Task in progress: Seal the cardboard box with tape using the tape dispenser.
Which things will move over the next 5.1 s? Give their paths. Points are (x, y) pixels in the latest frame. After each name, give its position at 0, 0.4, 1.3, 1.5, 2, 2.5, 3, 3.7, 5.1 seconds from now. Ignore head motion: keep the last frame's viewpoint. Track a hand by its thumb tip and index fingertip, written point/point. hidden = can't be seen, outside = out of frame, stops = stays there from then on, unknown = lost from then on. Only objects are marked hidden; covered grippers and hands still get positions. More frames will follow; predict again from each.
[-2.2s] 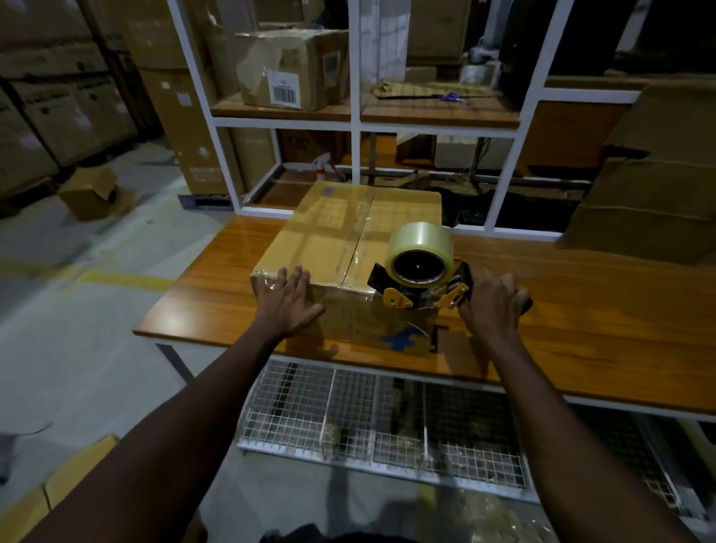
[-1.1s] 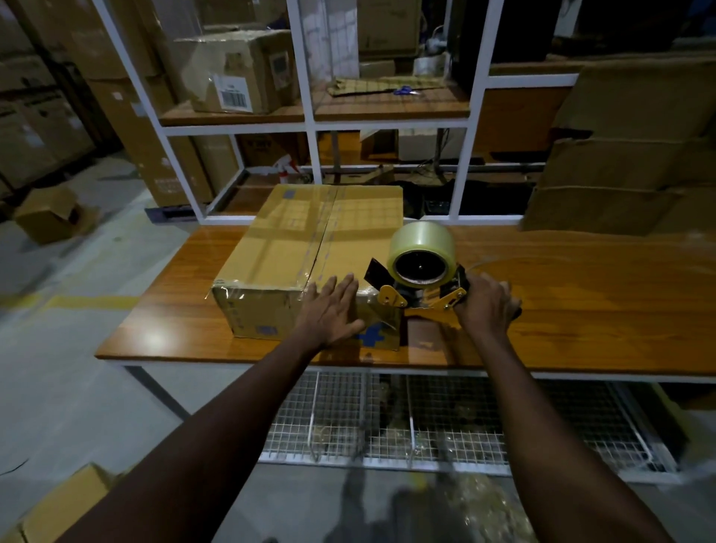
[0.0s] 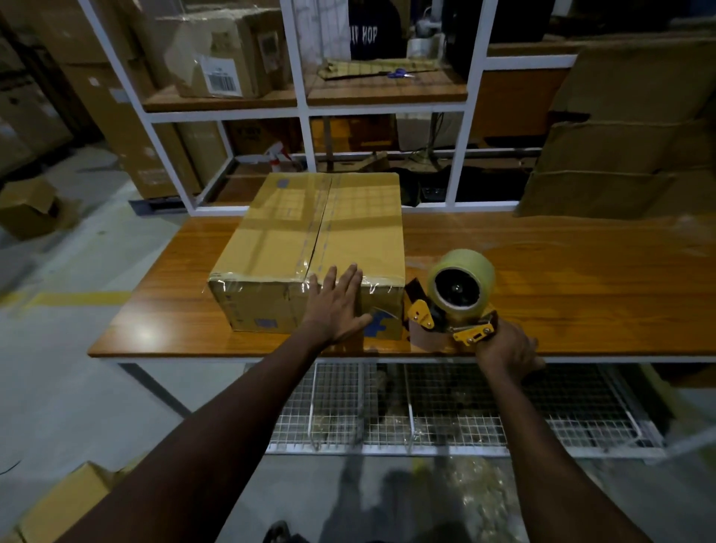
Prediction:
yellow and black tape dispenser: (461, 307) (448, 248) (292, 233) (292, 231) (293, 231) (319, 224) (353, 223) (367, 225) (479, 214)
left hand: (373, 314)/(357, 268) (338, 296)/(328, 265) (228, 299)/(222, 286) (219, 290)/(229, 287) (218, 280)/(219, 287) (230, 289)/(241, 251) (239, 317)/(256, 274) (273, 309)/(300, 273) (407, 289)/(420, 269)
right hand: (477, 331)/(485, 334) (471, 274)/(470, 276) (319, 247)/(320, 246) (319, 245)/(321, 245) (319, 245)/(323, 245) (344, 240)/(346, 242) (370, 243)/(375, 248) (385, 247)/(387, 253) (503, 242)/(500, 246)

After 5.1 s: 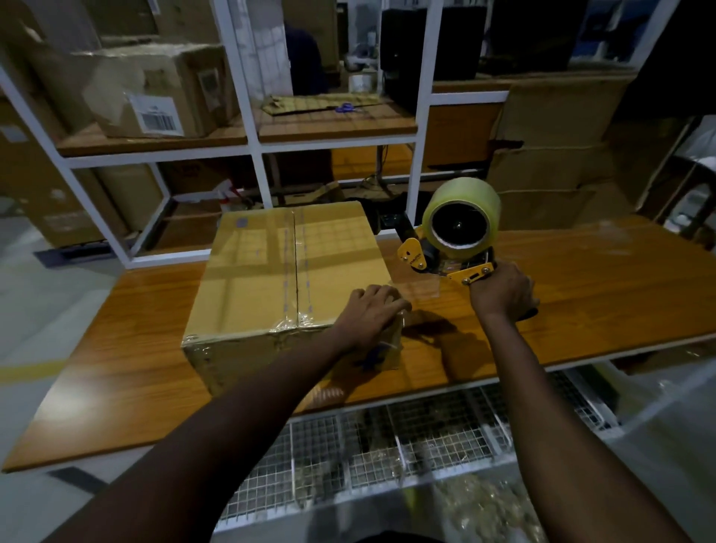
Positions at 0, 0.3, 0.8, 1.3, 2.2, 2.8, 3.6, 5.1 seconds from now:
taped cardboard box: (293, 291) (293, 291) (293, 291) (296, 295) (267, 309) (254, 306) (203, 327) (218, 330)
yellow and black tape dispenser: (459, 244) (460, 236) (447, 234) (383, 234) (324, 254) (406, 241) (320, 233) (194, 267)
left hand: (396, 327)/(406, 304) (406, 321)/(405, 313) (393, 319)/(397, 292) (283, 330)/(254, 295) (147, 338)/(151, 313) (373, 333)/(344, 286) (155, 422)/(114, 376) (157, 439)/(166, 383)
right hand: (486, 270)/(483, 274) (484, 257)/(484, 264) (470, 255)/(470, 258) (407, 252)/(409, 256) (349, 270)/(353, 275) (434, 259)/(436, 263) (350, 245)/(354, 251) (234, 271)/(237, 274)

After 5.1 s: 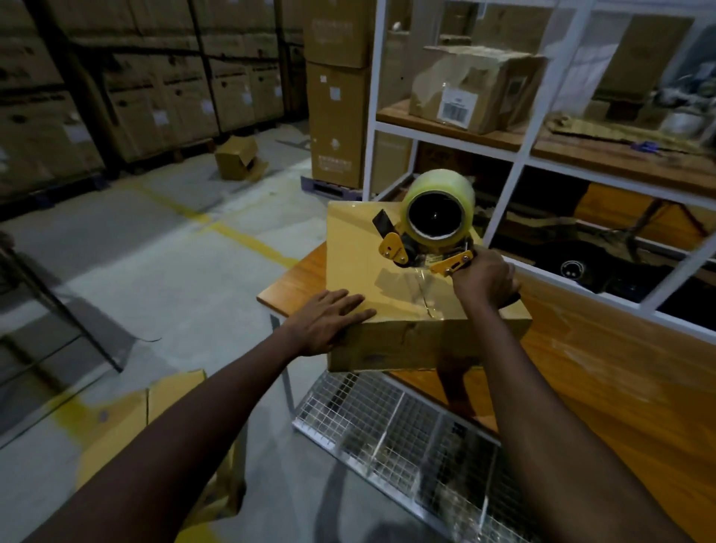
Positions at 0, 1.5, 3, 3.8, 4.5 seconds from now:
taped cardboard box: (416, 291) (396, 269) stops
yellow and black tape dispenser: (436, 235) (398, 216) (349, 259) (349, 260) (359, 264)
left hand: (347, 338)/(372, 306) (355, 260)/(359, 258) (297, 271)/(294, 283) (309, 298)/(305, 282) (313, 290)/(307, 268)
right hand: (464, 254)/(464, 257) (420, 238)/(425, 235) (378, 259)/(380, 264) (380, 262)/(383, 266) (389, 267)/(393, 269)

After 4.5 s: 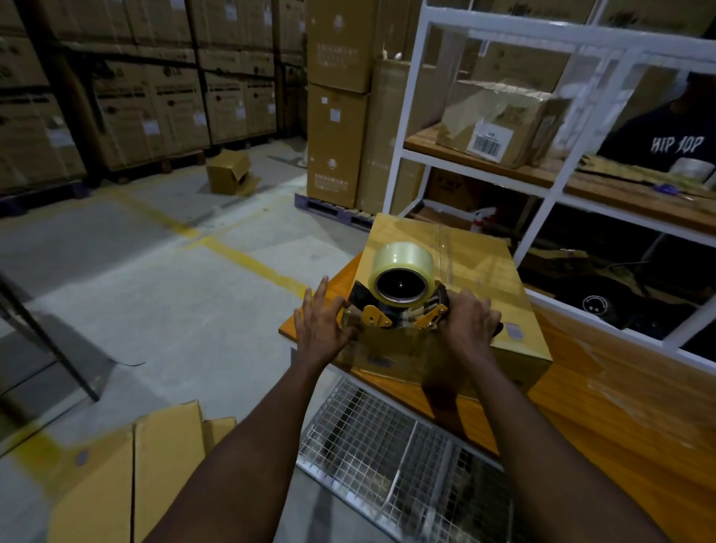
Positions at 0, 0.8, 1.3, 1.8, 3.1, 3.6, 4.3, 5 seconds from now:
yellow and black tape dispenser: (407, 301) (454, 316) (518, 332) (517, 330) (580, 374) (591, 382) (647, 388) (644, 448)
left hand: (354, 327)/(347, 302) (389, 348)/(370, 307) (396, 347)/(370, 309) (483, 375)/(462, 325) (557, 393)/(518, 338) (565, 399)/(516, 339) (590, 398)/(554, 359) (594, 399)/(553, 358)
right hand: (441, 306)/(444, 308) (509, 326)/(506, 323) (576, 347)/(573, 343) (576, 343)/(573, 339) (625, 405)/(628, 398) (615, 434)/(616, 432) (687, 442)/(701, 437) (653, 476)/(692, 468)

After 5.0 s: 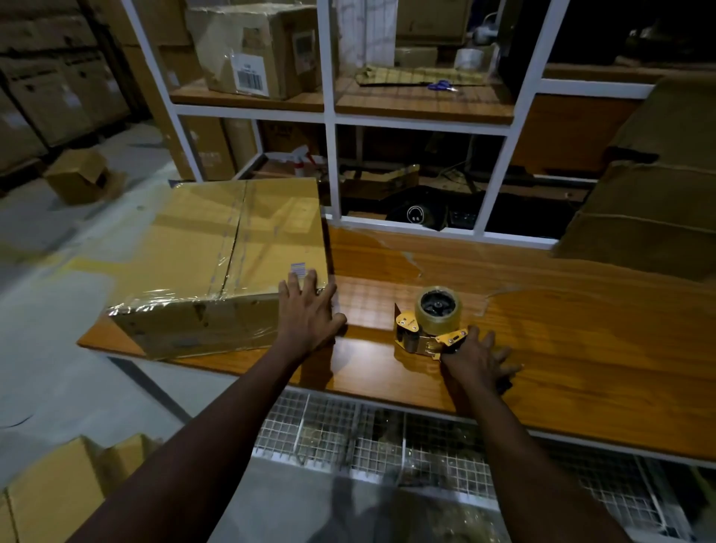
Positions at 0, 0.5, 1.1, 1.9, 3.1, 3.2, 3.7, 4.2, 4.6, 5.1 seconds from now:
left hand: (345, 310)/(328, 282) (252, 303)/(253, 285) (119, 325)/(99, 298) (133, 334)/(113, 312) (164, 300)/(173, 274) (169, 303)/(174, 282) (167, 298)/(172, 277) (206, 294)/(209, 271) (218, 292)/(219, 262) (248, 293)/(241, 271)
right hand: (436, 352)/(468, 334) (289, 273)/(309, 248) (145, 306)/(172, 275) (145, 303)/(171, 274) (176, 283)/(187, 255) (166, 268)/(177, 236) (252, 282)/(271, 263) (265, 276)/(276, 265) (272, 273)/(269, 265) (301, 286)/(300, 278)

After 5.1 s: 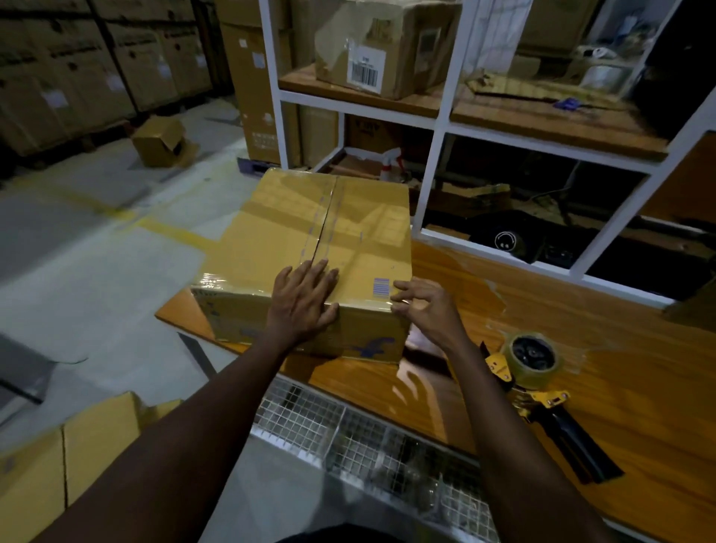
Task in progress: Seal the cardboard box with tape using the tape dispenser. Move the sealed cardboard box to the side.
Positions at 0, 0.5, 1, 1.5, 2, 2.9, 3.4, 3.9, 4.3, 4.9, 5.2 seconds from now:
taped cardboard box: (313, 262) (313, 262) (313, 262) (313, 262) (312, 263) (299, 267) (382, 263) outside outside outside outside
left hand: (334, 304)/(327, 277) (336, 298)/(322, 267) (335, 298)/(320, 265) (325, 302)/(324, 271) (212, 288)/(210, 262) (254, 333)/(217, 285) (305, 362)/(258, 309) (688, 450)/(670, 359) outside outside (677, 441)/(624, 340)
right hand: (392, 307)/(392, 298) (405, 330)/(392, 301) (402, 327)/(392, 302) (397, 317)/(393, 296) (404, 318)/(400, 297) (346, 344)/(385, 307) (446, 393)/(494, 353) outside outside outside outside

